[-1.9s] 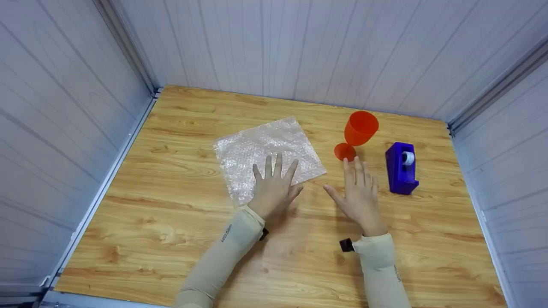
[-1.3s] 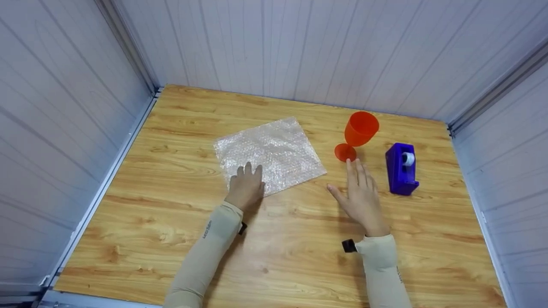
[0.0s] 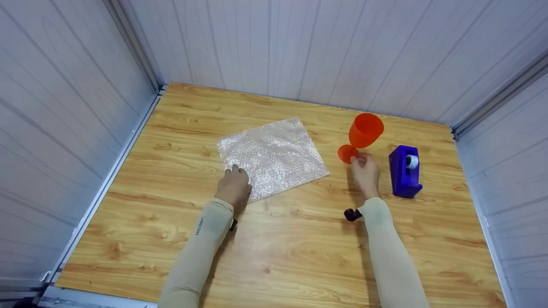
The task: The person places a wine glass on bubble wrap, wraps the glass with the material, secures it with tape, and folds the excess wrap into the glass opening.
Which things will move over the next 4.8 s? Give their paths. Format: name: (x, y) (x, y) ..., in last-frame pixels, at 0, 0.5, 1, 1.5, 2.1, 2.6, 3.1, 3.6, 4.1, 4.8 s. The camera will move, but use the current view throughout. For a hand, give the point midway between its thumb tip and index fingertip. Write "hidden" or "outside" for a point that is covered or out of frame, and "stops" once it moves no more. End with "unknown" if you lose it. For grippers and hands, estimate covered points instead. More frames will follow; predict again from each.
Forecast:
orange plastic wine glass: (361, 137) (362, 137) (360, 136) (365, 136) (366, 133) (356, 130) (358, 134) (363, 136) (360, 135) (326, 141)
clear bubble wrap sheet: (272, 158) (272, 158) (272, 158) (273, 159) (274, 158) (273, 157) (289, 162) (302, 167) stops
left hand: (242, 179) (242, 177) (242, 177) (242, 178) (243, 180) (244, 177) (258, 177) (270, 183) (268, 184) (259, 183)
right hand: (352, 154) (349, 149) (348, 148) (350, 149) (353, 148) (345, 148) (346, 151) (349, 152) (345, 155) (318, 167)

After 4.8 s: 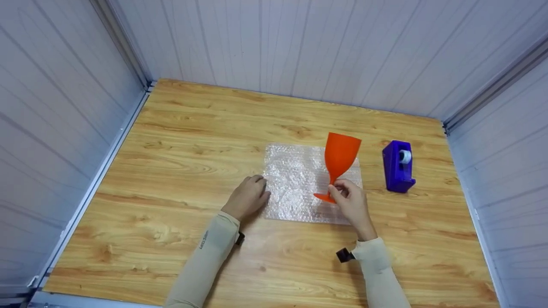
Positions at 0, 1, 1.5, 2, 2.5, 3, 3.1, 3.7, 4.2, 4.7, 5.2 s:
orange plastic wine glass: (339, 163) (283, 168) stops
left hand: (264, 186) (257, 184) (258, 178) (261, 168) (267, 158) (269, 156) (268, 155) (270, 156) (269, 155) (272, 157) (275, 156)
right hand: (327, 186) (277, 189) (272, 189) (272, 189) (272, 189) (273, 189) (273, 188) (273, 189) (273, 189) (282, 178) (285, 167)

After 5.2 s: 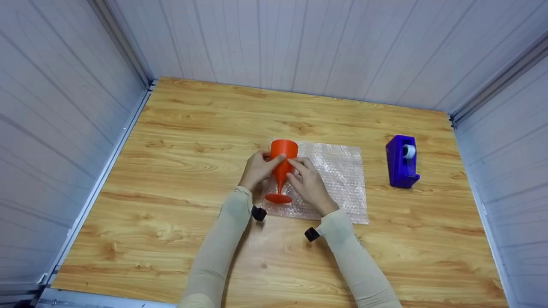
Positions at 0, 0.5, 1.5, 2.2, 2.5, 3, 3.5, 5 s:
orange plastic wine glass: (283, 167) (284, 167) (290, 167) (293, 167) (294, 167) (295, 166) (297, 167) (303, 167)
left hand: (276, 154) (279, 154) (283, 155) (278, 154) (281, 154) (284, 153) (287, 153) (297, 154)
right hand: (285, 165) (288, 164) (295, 173) (298, 173) (299, 172) (301, 171) (303, 170) (308, 170)

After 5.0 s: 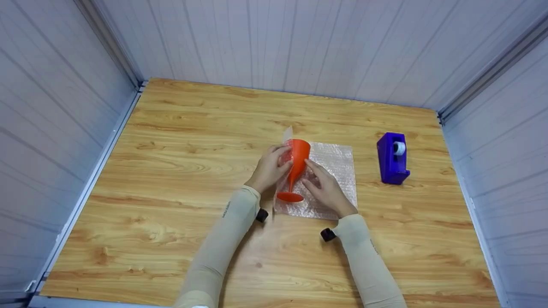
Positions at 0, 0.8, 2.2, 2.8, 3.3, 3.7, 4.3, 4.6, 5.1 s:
orange plastic wine glass: (296, 166) (298, 167) (303, 168) (304, 169) (305, 169) stops
left hand: (290, 153) (293, 153) (299, 154) (300, 154) (305, 155) stops
right hand: (301, 169) (302, 167) (306, 167) (308, 167) (311, 166) (311, 166) (312, 166) stops

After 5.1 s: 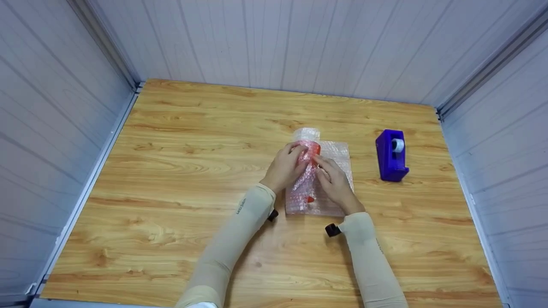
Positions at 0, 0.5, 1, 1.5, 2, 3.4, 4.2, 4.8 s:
right hand: (312, 161) (316, 164) (316, 166) (316, 165) (317, 164) (318, 165) (321, 166) (323, 165)

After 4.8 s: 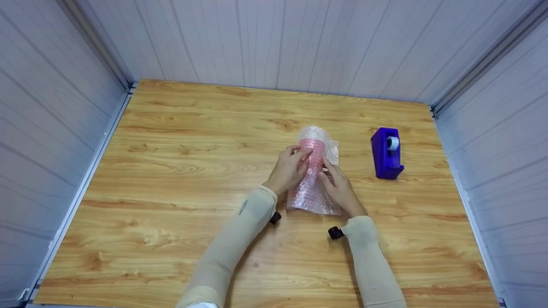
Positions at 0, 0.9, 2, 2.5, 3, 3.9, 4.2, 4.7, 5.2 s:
orange plastic wine glass: (311, 167) (315, 167) (318, 168) (317, 168) (319, 168) (320, 168) stops
left hand: (308, 153) (309, 153) (315, 156) (315, 156) (317, 156) (319, 157) (319, 159) (327, 161) (326, 161)
right hand: (319, 164) (321, 164) (324, 163) (325, 162) (325, 162) (328, 162) (329, 162) (332, 163) (334, 162)

